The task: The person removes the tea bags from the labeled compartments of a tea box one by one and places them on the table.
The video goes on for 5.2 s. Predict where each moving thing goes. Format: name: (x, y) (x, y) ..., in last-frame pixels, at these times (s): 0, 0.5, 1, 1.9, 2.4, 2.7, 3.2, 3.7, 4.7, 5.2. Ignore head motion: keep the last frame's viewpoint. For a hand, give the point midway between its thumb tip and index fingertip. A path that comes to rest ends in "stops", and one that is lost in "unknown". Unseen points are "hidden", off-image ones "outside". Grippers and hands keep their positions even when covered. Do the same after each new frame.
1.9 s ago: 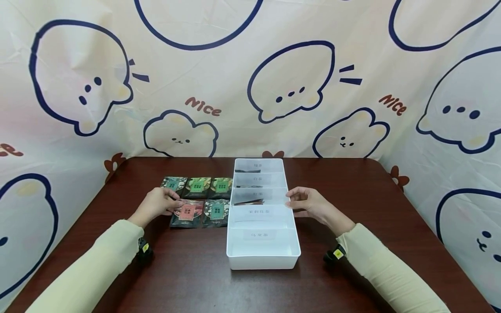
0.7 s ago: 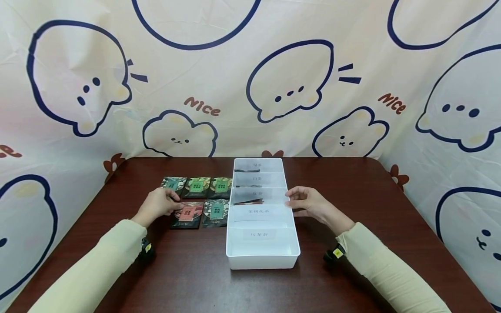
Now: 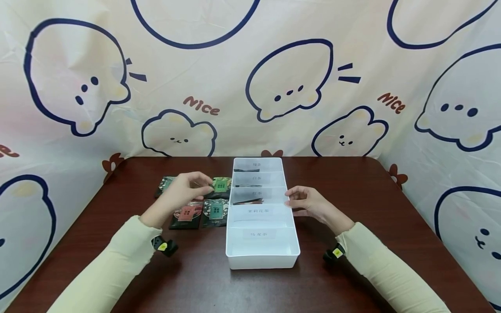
red tea bag: (248, 201) (248, 201) (247, 201) (242, 189) (207, 175) (184, 175) (165, 193) (154, 210) (158, 214) (158, 214)
left hand: (207, 187) (232, 205) (232, 207) (223, 186) (190, 163) (168, 164) (151, 182) (142, 200) (147, 206) (147, 206)

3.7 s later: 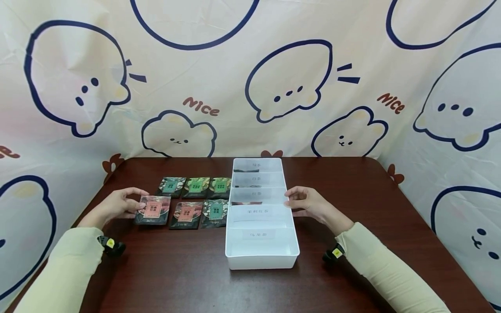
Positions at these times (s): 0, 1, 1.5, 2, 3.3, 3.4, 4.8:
red tea bag: (247, 203) (247, 203) (247, 203) (247, 203) (247, 203) (247, 203) (217, 188)
left hand: (142, 200) (147, 207) (147, 206) (160, 183) (233, 207) (233, 207) (205, 171)

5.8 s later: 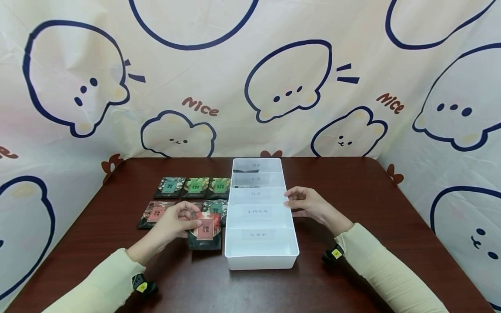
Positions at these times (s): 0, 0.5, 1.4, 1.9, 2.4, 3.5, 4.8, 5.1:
red tea bag: (205, 230) (209, 245) stops
white tea bag: (247, 185) (247, 185) (247, 185) (247, 185) (247, 185) (247, 184) (245, 177) (232, 165)
left hand: (196, 215) (200, 232) (200, 237) (200, 237) (203, 222) (234, 188) (228, 174) (213, 161)

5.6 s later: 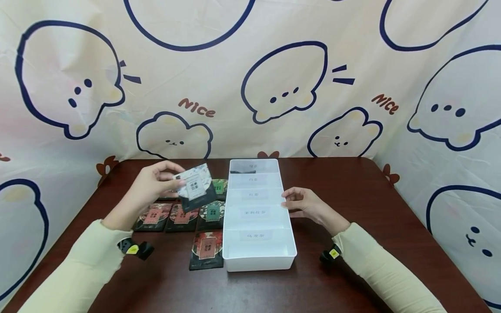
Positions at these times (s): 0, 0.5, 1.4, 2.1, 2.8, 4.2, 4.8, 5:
white tea bag: (196, 187) (176, 221) (172, 251) stops
left hand: (180, 177) (165, 211) (165, 238) (164, 241) (167, 233) (231, 174) stops

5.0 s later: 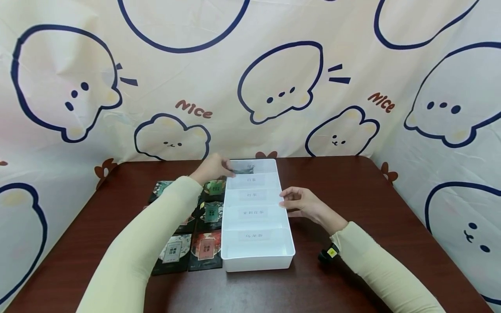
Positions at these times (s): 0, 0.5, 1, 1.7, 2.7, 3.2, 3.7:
green and grey tea bag: (241, 167) (238, 161) (215, 164) (156, 227) (131, 256) (134, 255) hidden
left hand: (228, 175) (225, 154) (202, 152) (148, 212) (125, 242) (128, 243) unknown

